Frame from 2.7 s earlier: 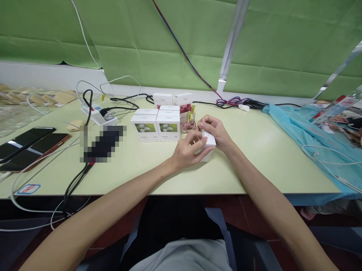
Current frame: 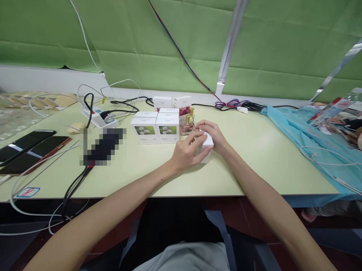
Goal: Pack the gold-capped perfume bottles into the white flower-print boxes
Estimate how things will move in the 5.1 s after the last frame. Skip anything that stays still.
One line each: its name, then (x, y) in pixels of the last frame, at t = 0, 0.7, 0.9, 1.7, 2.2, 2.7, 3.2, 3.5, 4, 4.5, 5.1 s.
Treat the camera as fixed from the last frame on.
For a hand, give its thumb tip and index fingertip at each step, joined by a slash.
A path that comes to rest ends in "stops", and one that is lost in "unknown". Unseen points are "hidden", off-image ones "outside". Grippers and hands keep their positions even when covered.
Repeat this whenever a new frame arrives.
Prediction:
white box with yellow flower print: (205, 147) (200, 140) (199, 140) (198, 141) (199, 140) (201, 139) (200, 137) (199, 135) (200, 133) (197, 136) (192, 138)
left hand: (211, 147)/(207, 139) (201, 136)/(202, 131) (200, 136)/(201, 132) (202, 138)/(201, 133) (201, 140)/(202, 133) (200, 139)/(201, 132) (199, 135)/(199, 129) (190, 127)/(191, 126) (175, 121)/(178, 121) (164, 132)/(161, 133) (162, 143)/(154, 147)
right hand: (198, 127)/(198, 129) (202, 120)/(202, 128) (202, 120)/(200, 132) (201, 124)/(196, 132) (207, 119)/(194, 138) (204, 120)/(196, 135) (202, 123)/(196, 130) (205, 120)/(199, 127) (207, 120)/(202, 125) (202, 121)/(196, 128) (196, 123)/(187, 128)

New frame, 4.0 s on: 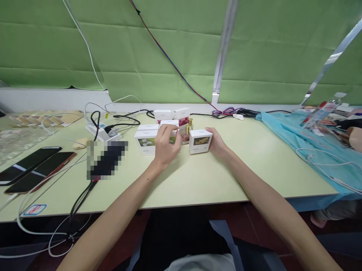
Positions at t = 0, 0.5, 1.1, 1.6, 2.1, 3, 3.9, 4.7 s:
white box with yellow flower print: (200, 142) (197, 144) (193, 147) (193, 147) (193, 147) (183, 150) (174, 151) (166, 152)
white box with green flower print: (147, 142) (147, 142) (148, 140) (148, 136) (150, 135) (145, 135) stops
left hand: (176, 132)/(179, 132) (166, 143)/(163, 143) (165, 153)/(157, 157) (166, 151)/(160, 152) (168, 150)/(160, 151) (179, 150)/(181, 142) (182, 150)/(173, 140) (173, 155)/(165, 141)
right hand: (206, 128)/(201, 134) (201, 130)/(196, 137) (196, 132)/(187, 138) (196, 132)/(187, 137) (195, 132)/(187, 137) (194, 135)/(180, 143) (184, 145)/(185, 154) (192, 137)/(189, 151)

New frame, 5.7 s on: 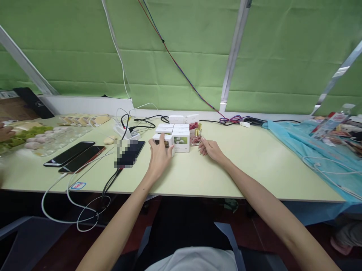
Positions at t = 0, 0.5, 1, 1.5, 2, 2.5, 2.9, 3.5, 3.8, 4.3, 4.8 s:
left hand: (172, 146)/(165, 133) (168, 145)/(163, 132) (168, 142)/(162, 132) (170, 142)/(164, 131) (170, 142)/(163, 131) (172, 142)/(160, 131) (176, 143)/(170, 131) (197, 150)/(199, 152) (196, 156)/(198, 157) stops
right hand: (202, 137)/(199, 149) (203, 136)/(200, 148) (202, 136)/(200, 149) (202, 137)/(200, 149) (202, 136)/(200, 149) (194, 147)/(195, 152) (189, 156)/(189, 152) (198, 152)/(194, 151) (199, 147)/(197, 149) (205, 135)/(203, 133) (196, 135)/(196, 129)

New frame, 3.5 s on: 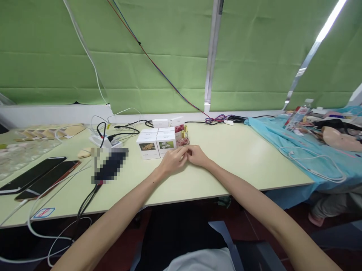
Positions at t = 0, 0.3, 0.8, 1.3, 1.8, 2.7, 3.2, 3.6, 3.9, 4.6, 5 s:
gold-capped glass perfume bottle: (183, 141) (183, 141) (183, 141) (183, 142) (185, 145) (187, 149) (188, 149) stops
left hand: (185, 154)/(187, 155) (185, 159)/(187, 160) (185, 158)/(188, 158) (186, 159)/(188, 159) (186, 158)/(189, 158) (183, 155)/(185, 145) (184, 155)/(186, 146) (184, 156)/(187, 144) (185, 156)/(188, 146) (185, 158)/(188, 159) (185, 158)/(188, 159)
right hand: (187, 155)/(182, 154) (188, 150)/(185, 152) (192, 138)/(190, 135) (183, 139)/(182, 132) (185, 142)/(184, 139) (186, 146)/(186, 147) (185, 148)/(189, 149) (188, 147)/(191, 147) (193, 129)/(194, 133) (172, 123)/(167, 124) (168, 124)/(165, 126)

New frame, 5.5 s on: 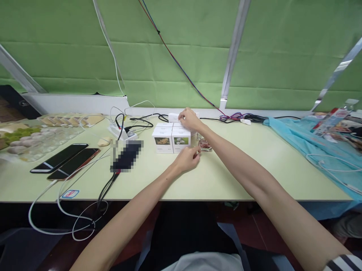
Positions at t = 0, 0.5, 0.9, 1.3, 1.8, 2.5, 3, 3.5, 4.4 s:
white box with red flower print: (175, 118) (176, 119) (177, 118) (180, 108) (204, 102) (205, 138) (208, 143) (206, 149) (199, 153)
left hand: (198, 156)/(201, 156) (197, 156)/(201, 157) (197, 156)/(201, 156) (198, 155)/(201, 157) (200, 150)/(203, 150) (193, 142)/(197, 142) (196, 140)/(198, 140) (203, 145)/(200, 133) (206, 154)/(199, 132)
right hand: (182, 119)/(178, 121) (179, 121)/(177, 124) (180, 117)/(176, 120) (189, 107)/(183, 102) (216, 106)/(216, 98) (215, 128)/(214, 126) (217, 130)/(214, 129) (214, 132)/(209, 133) (201, 140)/(201, 132)

